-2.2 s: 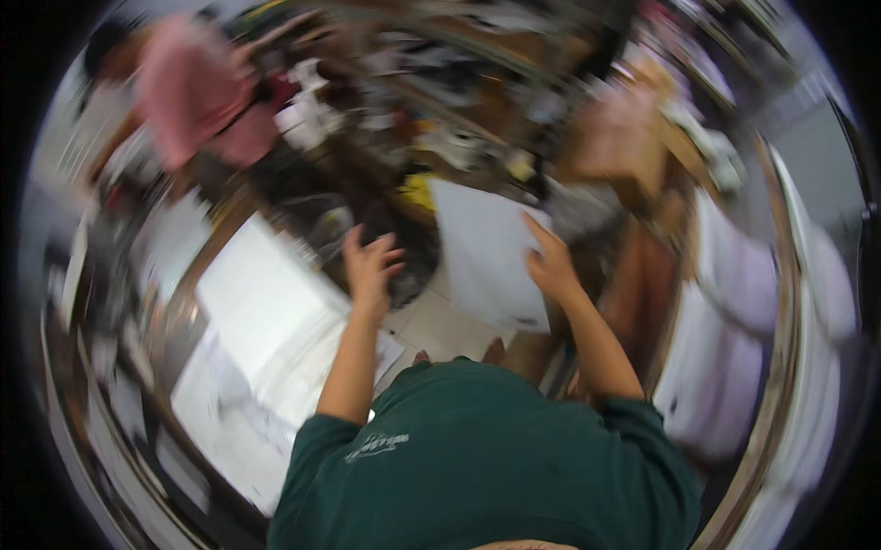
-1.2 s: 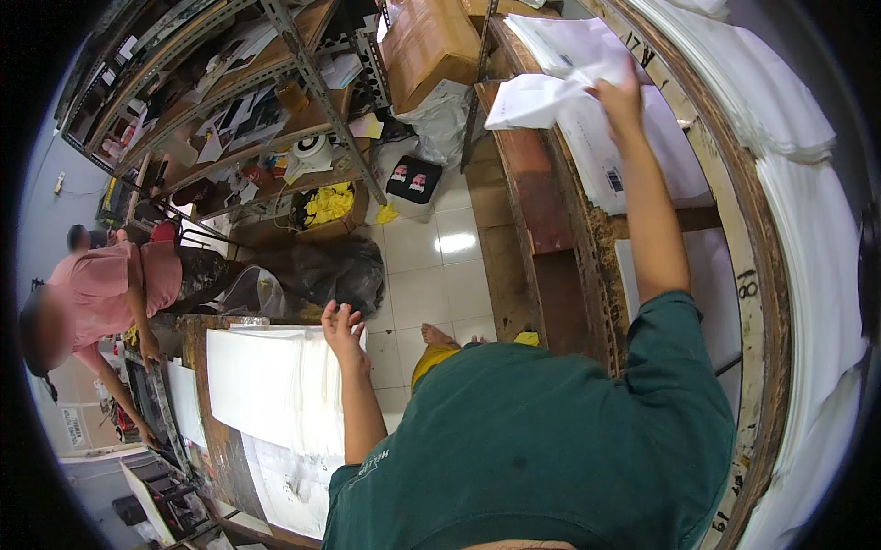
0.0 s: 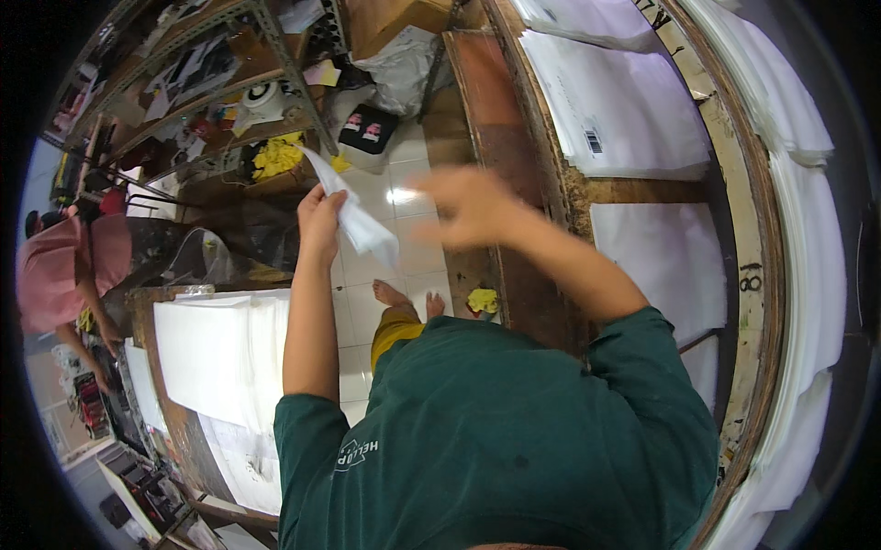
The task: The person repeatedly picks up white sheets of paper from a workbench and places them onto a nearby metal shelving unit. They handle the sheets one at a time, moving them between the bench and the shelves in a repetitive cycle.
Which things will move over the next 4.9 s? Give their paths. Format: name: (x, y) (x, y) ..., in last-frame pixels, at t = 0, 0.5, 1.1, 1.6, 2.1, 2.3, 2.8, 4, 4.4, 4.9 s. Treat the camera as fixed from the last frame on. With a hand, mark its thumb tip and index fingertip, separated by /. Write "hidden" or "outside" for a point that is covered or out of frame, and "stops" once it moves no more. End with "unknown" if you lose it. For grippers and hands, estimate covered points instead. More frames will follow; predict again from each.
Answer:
white printed sheet: (352, 213) (313, 229) (293, 215) (213, 99) (221, 92) (221, 149) (227, 205) (512, 22) (610, 92) (646, 419)
white printed sheet: (615, 107) (615, 107) (621, 107) (405, 158) (515, 129) (578, 110) (606, 112) (434, 234) (479, 204) (478, 233)
left hand: (345, 194)/(345, 183) (313, 206)/(306, 189) (276, 189)/(267, 172) (220, 30)/(214, 15) (163, 67)/(161, 54) (170, 107)/(168, 93) (181, 163)/(177, 148) (607, 45)/(593, 23) (708, 132)/(700, 118) (710, 147)/(688, 121)
right hand: (432, 220)/(418, 191) (698, 150)/(712, 146) (702, 133)/(708, 126) (374, 249)/(364, 233) (627, 111)/(630, 112) (684, 116)/(692, 119) (702, 130)/(705, 133) (463, 254)/(457, 234) (499, 287)/(502, 278) (506, 285)/(507, 277)

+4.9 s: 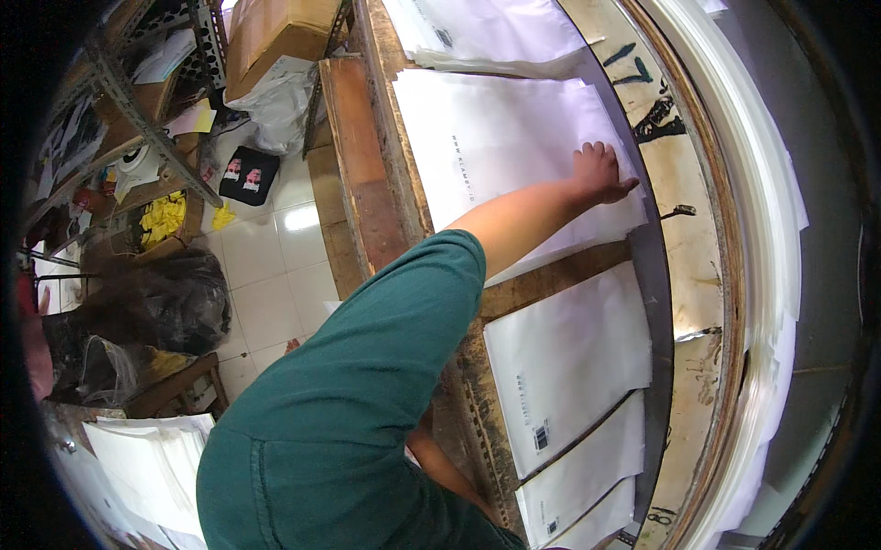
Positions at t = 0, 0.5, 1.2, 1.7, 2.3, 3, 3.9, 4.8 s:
white printed sheet: (354, 335) (360, 363) (343, 334) (360, 453) outside (479, 472) (489, 514) (489, 514)
white printed sheet: hidden hidden (142, 521) (124, 510) outside outside outside outside
left hand: (634, 186)/(606, 152) (498, 289)/(510, 254) (170, 521)/(153, 517) (153, 530)/(149, 527) outside outside outside outside
right hand: (396, 388)/(396, 378) (365, 346)/(363, 334) (371, 345)/(368, 332) (393, 484)/(391, 475) outside/(444, 542) (509, 512)/(514, 511) (519, 497)/(525, 485) (530, 426)/(536, 409)

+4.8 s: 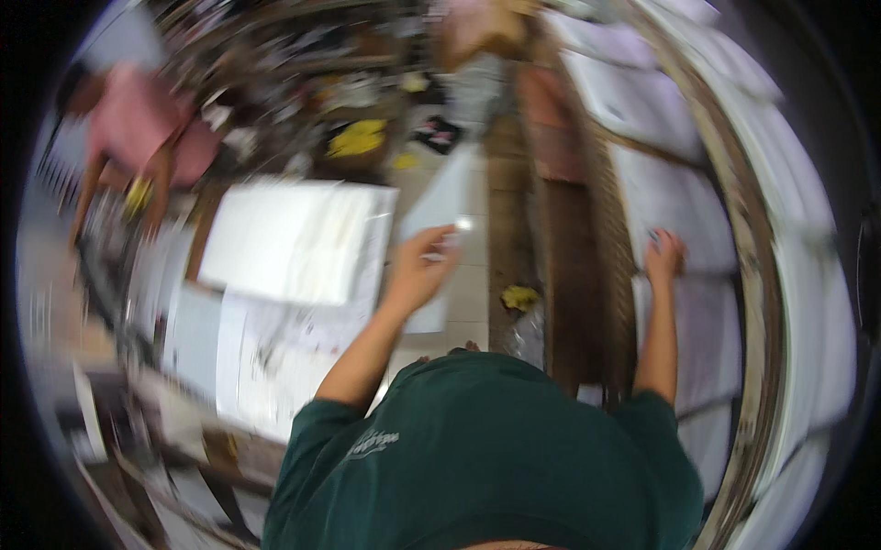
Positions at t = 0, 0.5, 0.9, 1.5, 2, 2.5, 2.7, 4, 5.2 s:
white printed sheet: (438, 234) (470, 268) (495, 264) (653, 228) (659, 230) (672, 221) stops
white printed sheet: (195, 337) (195, 337) (195, 337) (216, 353) (233, 325) (395, 226) (436, 211) (562, 306) (679, 373)
white printed sheet: hidden hidden hidden hidden hidden hidden hidden (210, 327) (305, 419)
left hand: (456, 253)/(458, 230) (411, 290)/(397, 265) (245, 371)/(236, 365) (210, 374)/(206, 375) (203, 340)/(188, 317) (406, 235)/(394, 210) (467, 252)/(465, 230) (233, 353)/(231, 355) (253, 410)/(226, 386)
right hand: (647, 243)/(650, 228) (506, 243)/(494, 229) (533, 247)/(516, 223) (725, 242)/(725, 229) (717, 243)/(717, 237) (586, 163)/(578, 152) (485, 238)/(479, 225) (662, 331)/(655, 299) (715, 371)/(718, 364)

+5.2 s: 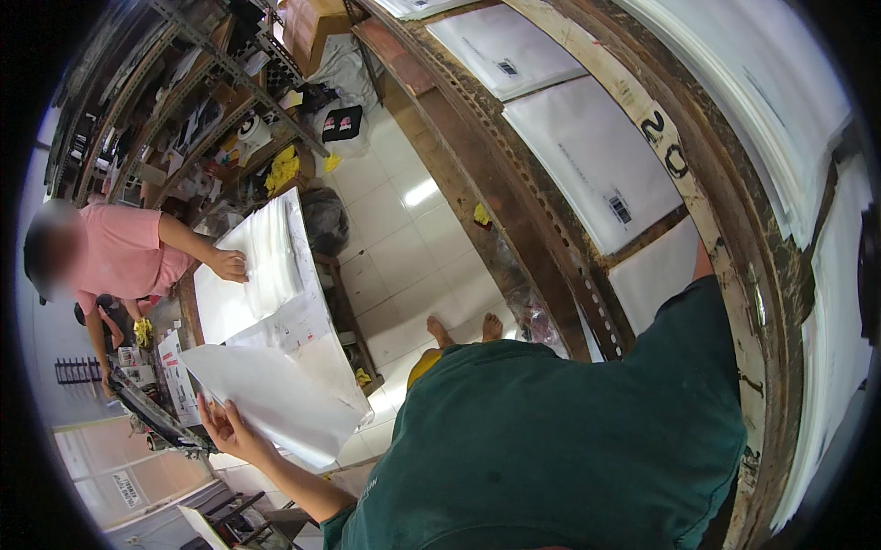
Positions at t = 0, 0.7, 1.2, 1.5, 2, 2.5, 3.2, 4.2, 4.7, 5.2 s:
white printed sheet: (273, 396) (317, 280) (341, 300) (388, 326) (505, 302) (672, 281) (663, 290) (682, 330) stops
left hand: (227, 402)/(203, 392) (279, 254)/(269, 240) (303, 271)/(298, 253) (344, 269)/(345, 247) (428, 291)/(403, 224) (382, 381)/(365, 363) (374, 384)/(361, 369) (383, 401)/(370, 384) outside outside
right hand: (693, 159)/(692, 149) (373, 361)/(363, 342) (397, 347)/(360, 344) (434, 357)/(408, 329) (601, 337)/(624, 289) (756, 323)/(768, 302) (728, 305)/(741, 281) (696, 311)/(717, 270) (460, 415)/(465, 393) (502, 421)/(511, 407)

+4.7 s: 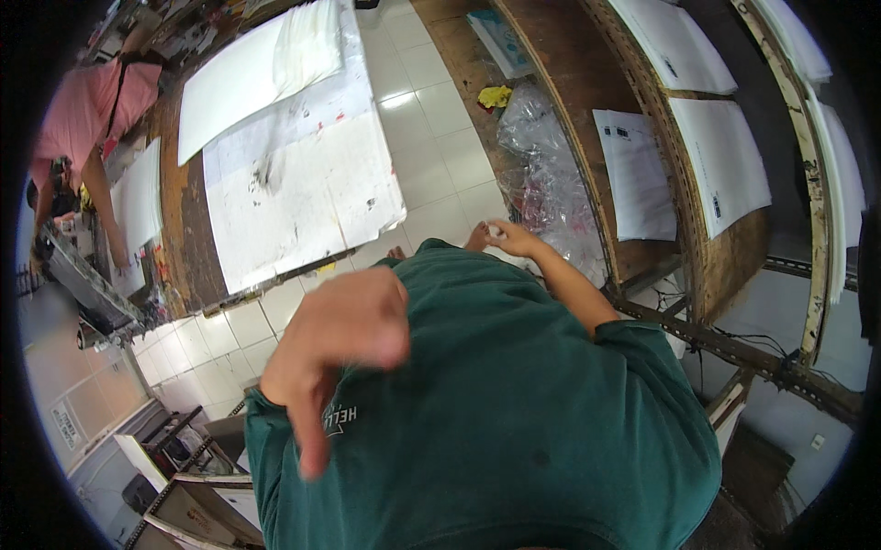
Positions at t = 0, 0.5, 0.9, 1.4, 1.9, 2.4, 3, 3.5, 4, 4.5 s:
left hand: (320, 457)/(399, 337) (187, 547)/outside outside outside outside outside outside (213, 257)/(208, 256) (224, 253)/(211, 247) (220, 250)/(210, 246)
right hand: (490, 244)/(492, 225) (522, 268)/(529, 256) (519, 256)/(525, 244) (518, 261)/(525, 252) (518, 255)/(524, 246) (512, 247)/(518, 241) (507, 243)/(513, 235) (439, 270)/(449, 259) (446, 293)/(458, 283) (427, 301)/(441, 287)

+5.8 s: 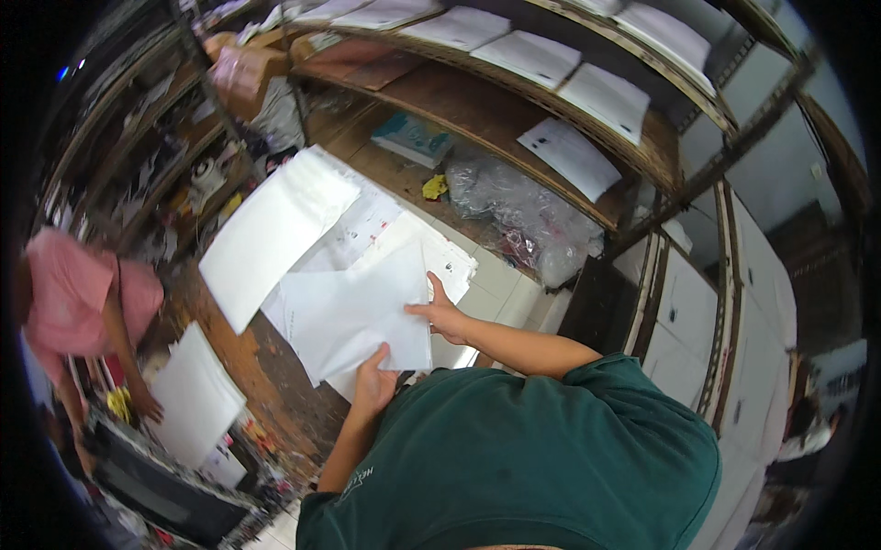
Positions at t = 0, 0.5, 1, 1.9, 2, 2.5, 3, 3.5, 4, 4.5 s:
white printed sheet: (358, 316) (469, 275) (539, 302) (565, 309) (564, 306) (548, 290) (538, 287) (527, 284) (500, 293) (602, 226)
white printed sheet: (193, 396) (193, 396) (193, 396) (193, 396) (193, 396) (193, 396) (193, 396) (193, 396) (193, 396) (228, 364)
left hand: (384, 345)/(390, 334) (399, 331)/(414, 336) (394, 365)/(381, 345) (398, 366)/(384, 345) (398, 366)/(383, 346) (399, 366)/(384, 345) (399, 363)/(381, 344) (347, 352)/(334, 340) (260, 414)/(269, 370) (240, 345)/(252, 345)
right hand: (410, 304)/(429, 277) (532, 290)/(530, 275) (574, 307)/(577, 296) (589, 290)/(594, 278) (585, 289)/(589, 276) (572, 274)/(573, 265) (563, 268)/(565, 254) (558, 264)/(560, 248) (548, 252)/(541, 234) (683, 198)/(662, 172)

